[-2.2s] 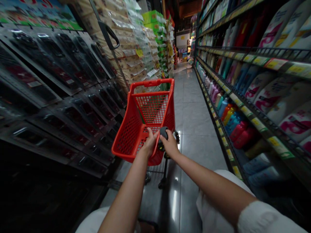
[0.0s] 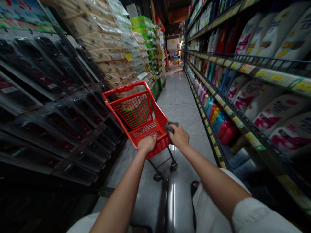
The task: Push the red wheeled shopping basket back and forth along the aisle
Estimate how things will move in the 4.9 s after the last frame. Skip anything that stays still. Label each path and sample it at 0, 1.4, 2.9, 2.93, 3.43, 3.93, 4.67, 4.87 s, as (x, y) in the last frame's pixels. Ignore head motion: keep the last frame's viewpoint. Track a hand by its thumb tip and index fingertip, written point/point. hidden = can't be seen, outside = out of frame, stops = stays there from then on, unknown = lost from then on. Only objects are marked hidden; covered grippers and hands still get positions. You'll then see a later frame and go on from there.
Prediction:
red wheeled shopping basket: (140, 120) (139, 122) (136, 122) (136, 122) (136, 122) (137, 123) (135, 123) (132, 123)
grey and yellow cleaning cloth: (171, 127) (173, 137) (176, 137) (175, 140) (174, 139) (177, 132) (176, 125) (176, 123)
left hand: (156, 135)/(153, 142) (155, 141)/(149, 149) (162, 139)/(156, 147) (161, 139)/(156, 147) (164, 137)/(159, 145) (167, 134)/(162, 144) (161, 138)/(154, 145) (163, 137)/(157, 144)
right hand: (167, 134)/(167, 129) (172, 130)/(172, 128) (174, 138)/(172, 131) (174, 140)/(171, 133) (172, 137)/(173, 131) (175, 133)/(178, 125) unknown

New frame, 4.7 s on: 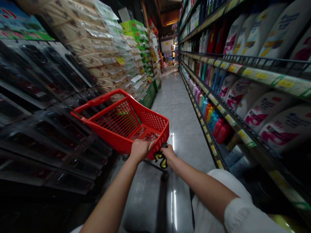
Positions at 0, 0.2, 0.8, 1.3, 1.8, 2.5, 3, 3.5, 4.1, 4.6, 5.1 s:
red wheeled shopping basket: (127, 127) (124, 127) (122, 129) (122, 129) (121, 129) (122, 129) (120, 128) (121, 128) (120, 130) (118, 132) (114, 132)
grey and yellow cleaning cloth: (170, 127) (170, 125) (171, 133) (172, 130) (167, 140) (168, 152) hidden hidden (167, 123) (165, 129) (166, 133)
left hand: (154, 141)/(149, 148) (156, 139)/(151, 147) (158, 141)/(154, 149) (159, 140)/(154, 149) (160, 138)/(155, 146) (162, 133)/(156, 140) (162, 132)/(158, 138) (160, 135)/(156, 141) (142, 140)/(142, 139) (140, 144)/(137, 145) (147, 136)/(144, 139)

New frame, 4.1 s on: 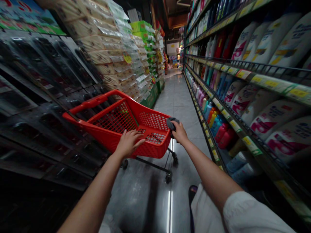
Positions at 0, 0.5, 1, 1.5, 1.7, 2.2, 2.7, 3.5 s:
red wheeled shopping basket: (125, 127) (124, 129) (120, 130) (117, 134) (114, 135) (113, 140) (109, 148) (107, 156)
grey and yellow cleaning cloth: (172, 124) (170, 130) (171, 134) (175, 141) (174, 138) (172, 141) (171, 147) (172, 148)
left hand: (147, 140)/(146, 138) (145, 143)/(141, 144) (152, 136)/(148, 139) (150, 136)/(146, 138) (147, 137)/(141, 141) (150, 135)/(144, 141) (151, 135)/(146, 142) (154, 135)/(148, 142)
right hand: (174, 131)/(171, 121) (173, 138)/(167, 130) (172, 143)/(167, 133) (176, 139)/(175, 130) (174, 142)/(173, 131) (172, 140)/(173, 132) (170, 142)/(170, 137) (171, 144)/(169, 138)

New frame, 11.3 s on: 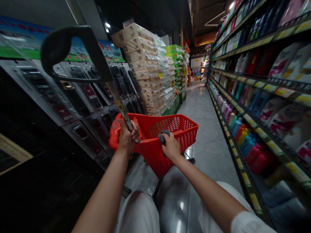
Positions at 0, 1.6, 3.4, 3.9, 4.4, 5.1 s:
red wheeled shopping basket: (155, 138) (157, 137) (160, 133) (157, 134) (161, 131) (164, 131)
grey and yellow cleaning cloth: (163, 137) (178, 141) hidden (175, 158) (174, 149) (172, 133)
left hand: (121, 116)/(135, 129) (131, 112)/(140, 129) (135, 111)/(144, 129) (135, 112)/(144, 129) (143, 107)/(150, 122) (148, 106)/(158, 119)
right hand: (164, 144)/(161, 136) (175, 137)/(177, 133) unknown

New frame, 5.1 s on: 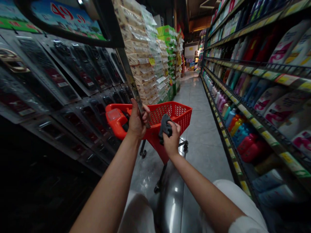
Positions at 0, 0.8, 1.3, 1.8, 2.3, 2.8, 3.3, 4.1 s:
grey and yellow cleaning cloth: (165, 127) (156, 142) (176, 147) (178, 138) (180, 128) (180, 136) (175, 130) (170, 122)
left hand: (132, 95)/(146, 112) (134, 95)/(146, 112) (132, 96)/(146, 115) (129, 95)/(142, 115) (129, 96)/(142, 116) (129, 97)/(141, 117) (127, 97)/(139, 118) (124, 97)/(136, 117)
right hand: (164, 134)/(165, 124) (156, 148)/(156, 141) (174, 147)/(178, 141) unknown

